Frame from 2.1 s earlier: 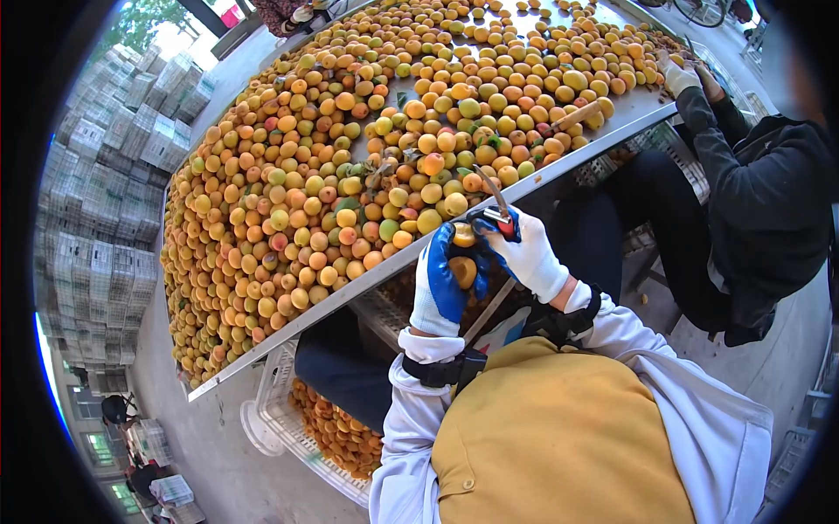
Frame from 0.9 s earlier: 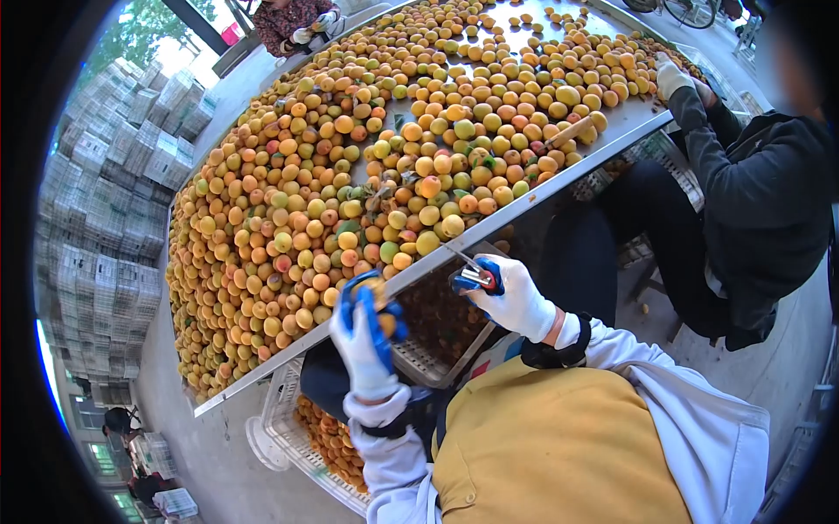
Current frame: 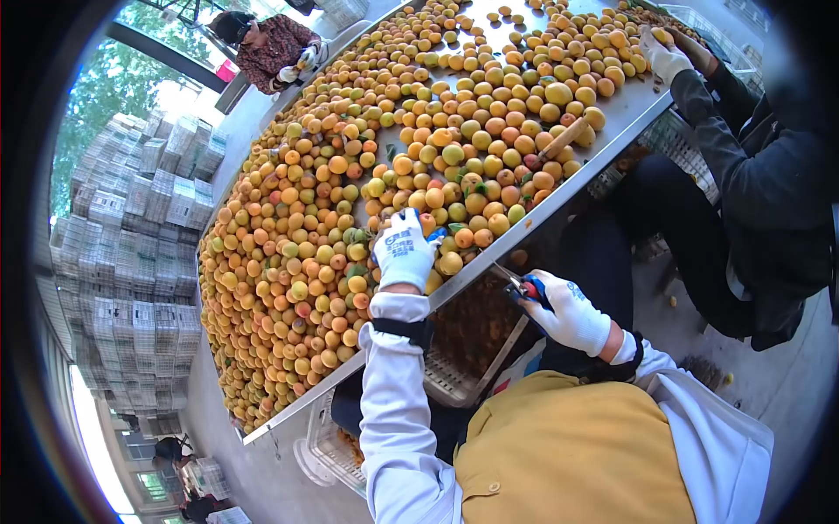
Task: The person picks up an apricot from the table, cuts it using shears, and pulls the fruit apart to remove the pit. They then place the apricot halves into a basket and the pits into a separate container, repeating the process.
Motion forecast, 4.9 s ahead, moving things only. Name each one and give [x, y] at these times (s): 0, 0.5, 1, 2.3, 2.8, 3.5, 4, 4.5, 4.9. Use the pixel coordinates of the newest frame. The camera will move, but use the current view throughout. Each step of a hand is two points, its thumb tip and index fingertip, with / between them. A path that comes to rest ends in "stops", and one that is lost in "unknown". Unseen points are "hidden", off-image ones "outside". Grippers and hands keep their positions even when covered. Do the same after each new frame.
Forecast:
red-handled curved cutting tool: [516, 282] [498, 295] [499, 324] [495, 266] [506, 268] [462, 293] [532, 223] [549, 218] [527, 226]
red-blushed apricot: [425, 224] [440, 273] [439, 322] [467, 298] [473, 302] [438, 300] [478, 305] [494, 296] [450, 310]
left hand: [441, 235]/[411, 214] [447, 290]/[436, 247] [435, 340]/[440, 293] [483, 308]/[461, 273] [463, 301]/[472, 286] [413, 289]/[435, 268] [464, 287]/[473, 264] [478, 285]/[491, 272] [423, 293]/[452, 294]
right hand: [523, 303]/[526, 292] [501, 316]/[504, 304] [506, 345]/[505, 334] [480, 298]/[471, 272] [492, 290]/[477, 292] [455, 315]/[453, 291] [511, 221]/[501, 229] [534, 203]/[527, 234] [506, 219]/[499, 238]

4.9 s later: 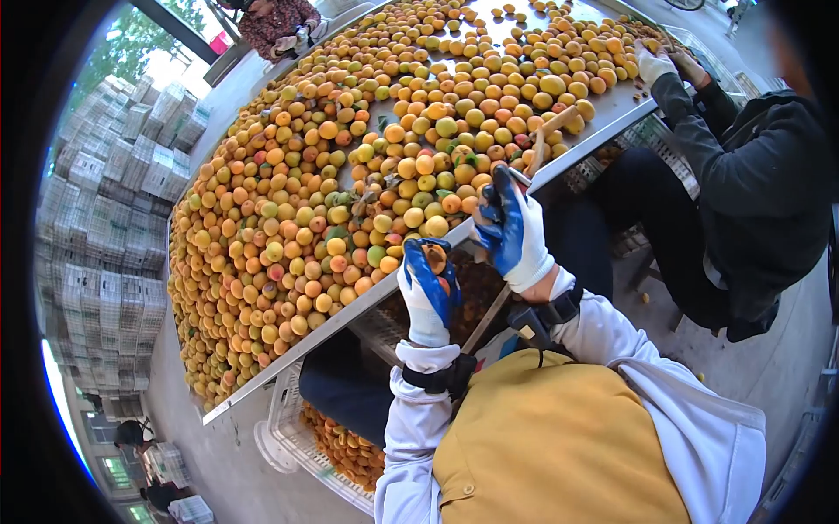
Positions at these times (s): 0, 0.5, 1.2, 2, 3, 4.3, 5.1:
red-handled curved cutting tool: [524, 181] [431, 261] [442, 289] [470, 259] [488, 236] [487, 241] [501, 233]
red-blushed apricot: [438, 265] [424, 269] [421, 297] hidden hidden hidden hidden
yellow apricot: hidden hidden hidden hidden [433, 194] [467, 223] [487, 277]
left hand: [412, 244]/[441, 250] [408, 256]/[424, 252] [408, 282]/[432, 291] [298, 335]/[264, 315] [444, 213]/[425, 178] [476, 229]/[472, 214] [505, 279]/[491, 259]
right hand: [504, 173]/[496, 191] [434, 274]/[434, 251] [432, 305]/[440, 286] [476, 279]/[478, 267] [488, 256]/[486, 234] [481, 268]/[477, 258] [492, 258]/[480, 256]

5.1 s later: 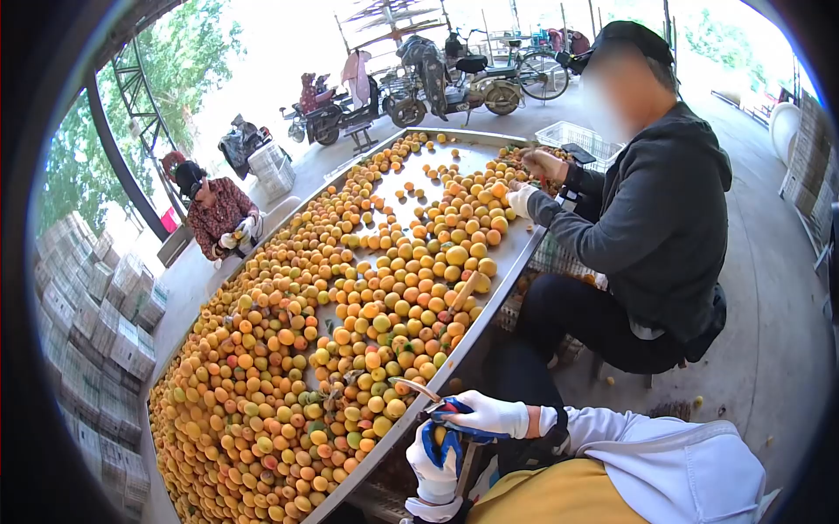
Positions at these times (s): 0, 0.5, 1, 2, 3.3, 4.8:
red-handled curved cutting tool: [439, 401] [413, 425] [431, 368] [443, 362] [433, 383] [438, 354]
yellow apricot: [439, 434] [392, 416] [409, 433] [417, 423] outside hidden
left hand: [451, 431]/[438, 420] [379, 422]/[395, 404] [380, 426]/[406, 414] [401, 423]/[415, 412] outside [343, 350]/[322, 354]
right hand: [438, 420]/[431, 421] [414, 445]/[409, 414] [422, 381]/[411, 384] [422, 368]/[408, 374] [422, 399]/[419, 392] [424, 367]/[422, 364]

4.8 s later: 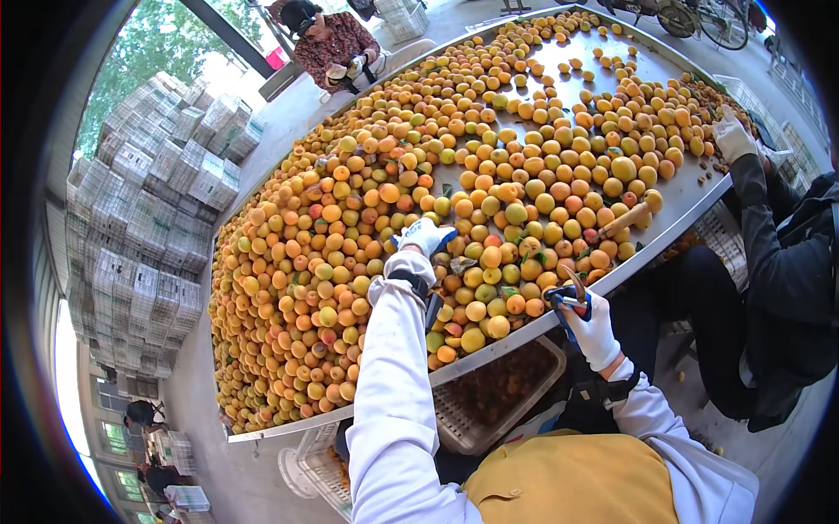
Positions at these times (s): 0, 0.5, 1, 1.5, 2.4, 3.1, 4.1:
red-handled curved cutting tool: [579, 295] [585, 302] [581, 282] [586, 281] [538, 174] [523, 206] [340, 204]
handful of moldy apricots: hidden hidden hidden [393, 153] [445, 270] [397, 356] [336, 351]
left hand: [457, 230]/[428, 226] [411, 209]/[418, 210] [404, 169]/[392, 167] [418, 168]/[402, 153] [406, 258]/[442, 236] [364, 355]/[389, 325] [314, 356]/[324, 326]
right hand: [559, 305]/[555, 297] [570, 306]/[566, 296] [574, 282]/[573, 267] [571, 280]/[570, 266] [544, 189]/[542, 177] [543, 221]/[538, 206] [355, 207]/[349, 197]

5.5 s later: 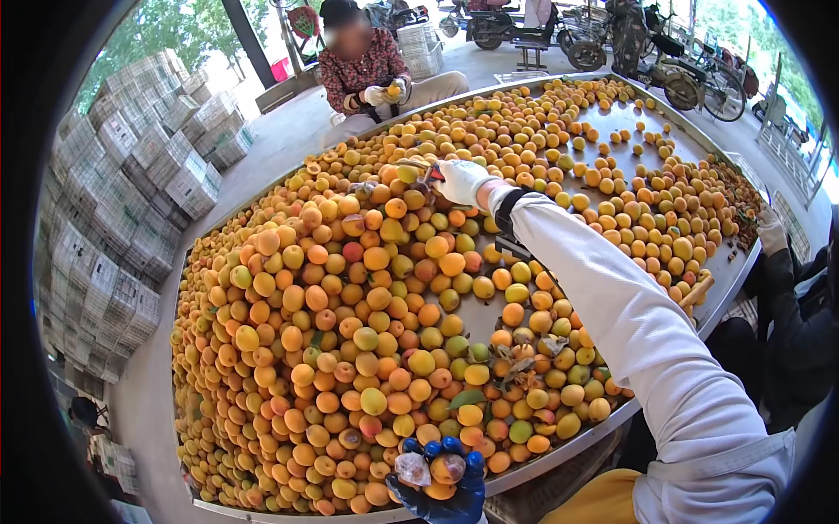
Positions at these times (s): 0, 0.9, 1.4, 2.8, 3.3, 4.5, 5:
red-handled curved cutting tool: [430, 172] [422, 181] [433, 189] [533, 291] [415, 226] outside [529, 513]
handful of moldy apricots: [431, 472] [424, 471] [428, 474] [547, 459] [488, 464] outside outside
left hand: [382, 482]/[410, 448] [383, 481]/[403, 469] [379, 481]/[395, 444] [495, 483]/[534, 429] [437, 490]/[455, 440] outside outside
right hand: [433, 181]/[440, 170] [419, 193]/[431, 189] [434, 184]/[436, 202] [539, 318]/[543, 301] [426, 245]/[428, 222] outside [521, 516]/[498, 504]

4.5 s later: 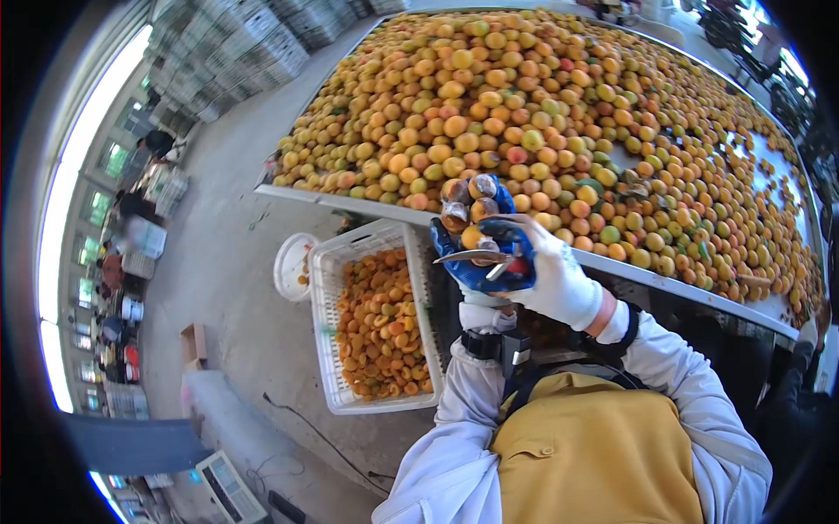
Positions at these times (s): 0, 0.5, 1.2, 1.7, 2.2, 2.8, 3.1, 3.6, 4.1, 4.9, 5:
red-handled curved cutting tool: [498, 261] [613, 249] [680, 286] [710, 330] [714, 336] [749, 313] [748, 301] [737, 281] [711, 288] [688, 297] [695, 305]
handful of moldy apricots: [469, 210] [274, 261] hidden hidden hidden hidden hidden hidden hidden hidden hidden
clump of dried leaves: [634, 186] [634, 186] [634, 186] [646, 195] [640, 196] [634, 198] [630, 189] [551, 128] [298, 262] hidden hidden
left hand: [436, 224]/[463, 191] [262, 250]/[269, 245] [408, 131]/[422, 126] [648, 211]/[654, 180] [639, 212]/[644, 181] [631, 205]/[635, 188] [627, 195]/[624, 182] [554, 142]/[551, 131] [292, 275]/[292, 265] [441, 246]/[428, 230] [592, 249]/[602, 232]
right hand: [495, 286]/[494, 225] [601, 257]/[602, 220] [672, 300]/[690, 278] [702, 340]/[711, 323] [706, 345]/[715, 330] [742, 320]/[746, 317] [741, 309]/[745, 308] [729, 289]/[734, 285] [703, 297]/[707, 294] [681, 309]/[688, 299] [684, 319]/[694, 307]

